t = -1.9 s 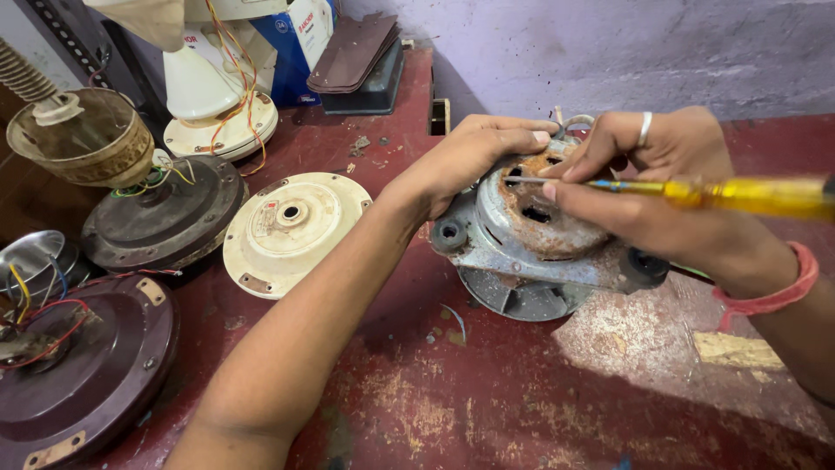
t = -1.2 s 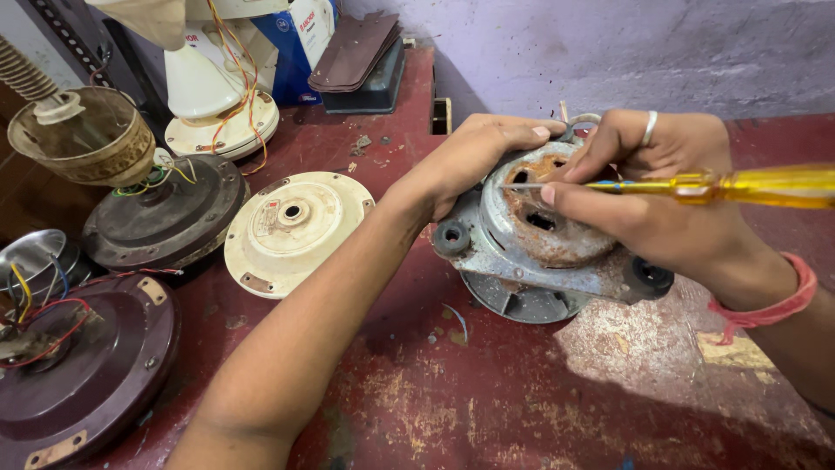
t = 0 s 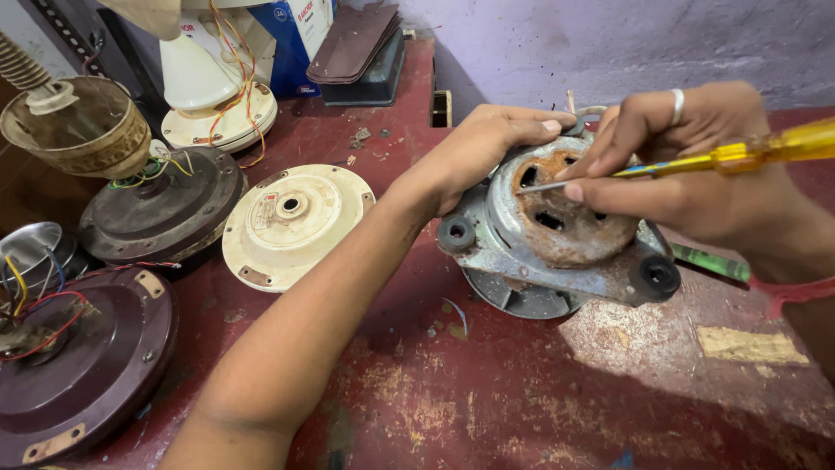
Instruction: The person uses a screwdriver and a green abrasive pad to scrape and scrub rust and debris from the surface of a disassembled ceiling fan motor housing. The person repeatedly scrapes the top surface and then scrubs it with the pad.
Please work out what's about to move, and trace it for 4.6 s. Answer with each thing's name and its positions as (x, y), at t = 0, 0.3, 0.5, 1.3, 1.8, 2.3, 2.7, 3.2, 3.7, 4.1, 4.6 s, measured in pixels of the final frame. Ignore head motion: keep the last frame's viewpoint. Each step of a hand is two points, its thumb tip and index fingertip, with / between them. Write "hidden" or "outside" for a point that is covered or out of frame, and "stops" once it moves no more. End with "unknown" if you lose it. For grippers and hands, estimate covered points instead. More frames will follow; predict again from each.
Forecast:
yellow-handled screwdriver: (705, 162) (696, 175) (691, 183) (773, 107) (681, 59) (778, 142) outside (781, 312) (745, 371) (755, 370) (758, 352)
rusty metal fan motor: (555, 230) (551, 230) (549, 229) (558, 229) (555, 226) (552, 227) (552, 225) (549, 226) (545, 221) (543, 216) (545, 214)
left hand: (554, 129)/(576, 124) (545, 126)/(569, 124) (543, 126)/(566, 124) (548, 129)/(570, 127) (545, 128)/(568, 127) (544, 126)/(568, 125) (545, 128)/(568, 127) (539, 128)/(562, 126) (535, 127)/(561, 126) (524, 126)/(551, 126) (526, 127)/(553, 125)
right hand: (577, 192)/(601, 187) (565, 186)/(588, 186) (567, 184)/(590, 184) (656, 125)/(677, 105) (721, 67)/(735, 68) (758, 81)/(765, 86) (772, 177)/(773, 188) (717, 244)/(740, 234) (669, 287)/(683, 288) (663, 272)/(672, 282) (675, 252)/(684, 266)

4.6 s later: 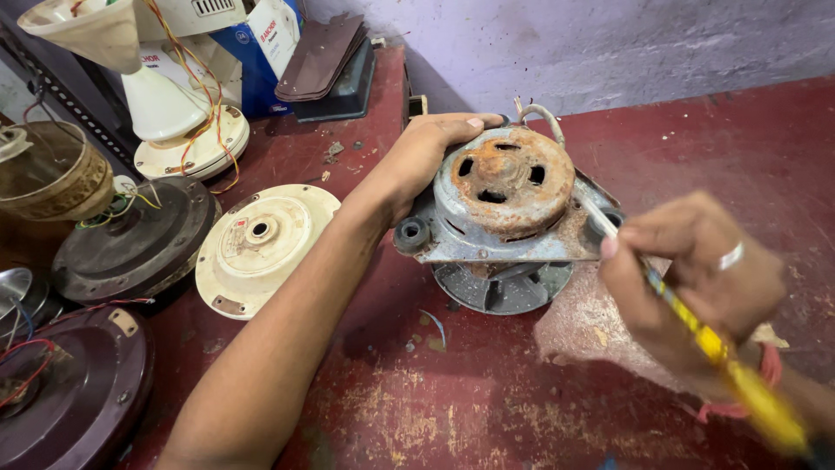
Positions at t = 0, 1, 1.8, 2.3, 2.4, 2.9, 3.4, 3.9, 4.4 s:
yellow-handled screwdriver: (698, 332) (693, 351) (793, 278) (769, 234) (757, 228) (730, 214) (756, 195) outside (667, 378)
left hand: (474, 128)/(503, 124) (475, 125)/(504, 122) (473, 125)/(503, 125) (504, 122)/(501, 93) (517, 138)/(516, 103) (523, 114)/(522, 106) (519, 111)/(520, 110) (519, 118)/(520, 120) (507, 123)/(515, 138)
right hand: (616, 240)/(626, 253) (614, 239)/(622, 251) (728, 192)/(736, 191) (687, 162)/(690, 172) (684, 150)/(669, 157) (606, 185)/(594, 162) (622, 156)/(624, 158) (805, 110)/(783, 93) (579, 278)/(579, 273)

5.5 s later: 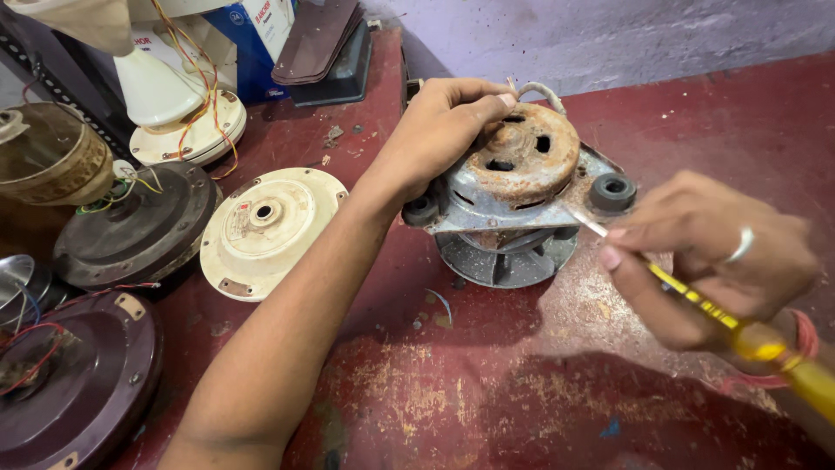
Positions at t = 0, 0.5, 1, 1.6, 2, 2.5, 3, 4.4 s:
yellow-handled screwdriver: (725, 320) (712, 311) (762, 187) (762, 119) (755, 119) (731, 86) (628, 24) (620, 45)
rusty metal fan motor: (511, 187) (510, 187) (511, 189) (513, 186) (495, 180) (487, 175) stops
left hand: (509, 102)/(516, 106) (506, 102)/(517, 104) (509, 104)/(519, 108) (507, 102)/(519, 109) (480, 101)/(494, 104) (472, 94)/(472, 124) (480, 100)/(476, 127) (470, 103)/(477, 115)
right hand: (628, 238)/(636, 266) (615, 208)/(621, 224) (656, 160)/(662, 160) (653, 151)/(646, 155) (636, 138)/(640, 132) (621, 82)/(614, 101) (575, 55)/(573, 66) (567, 67)/(566, 81)

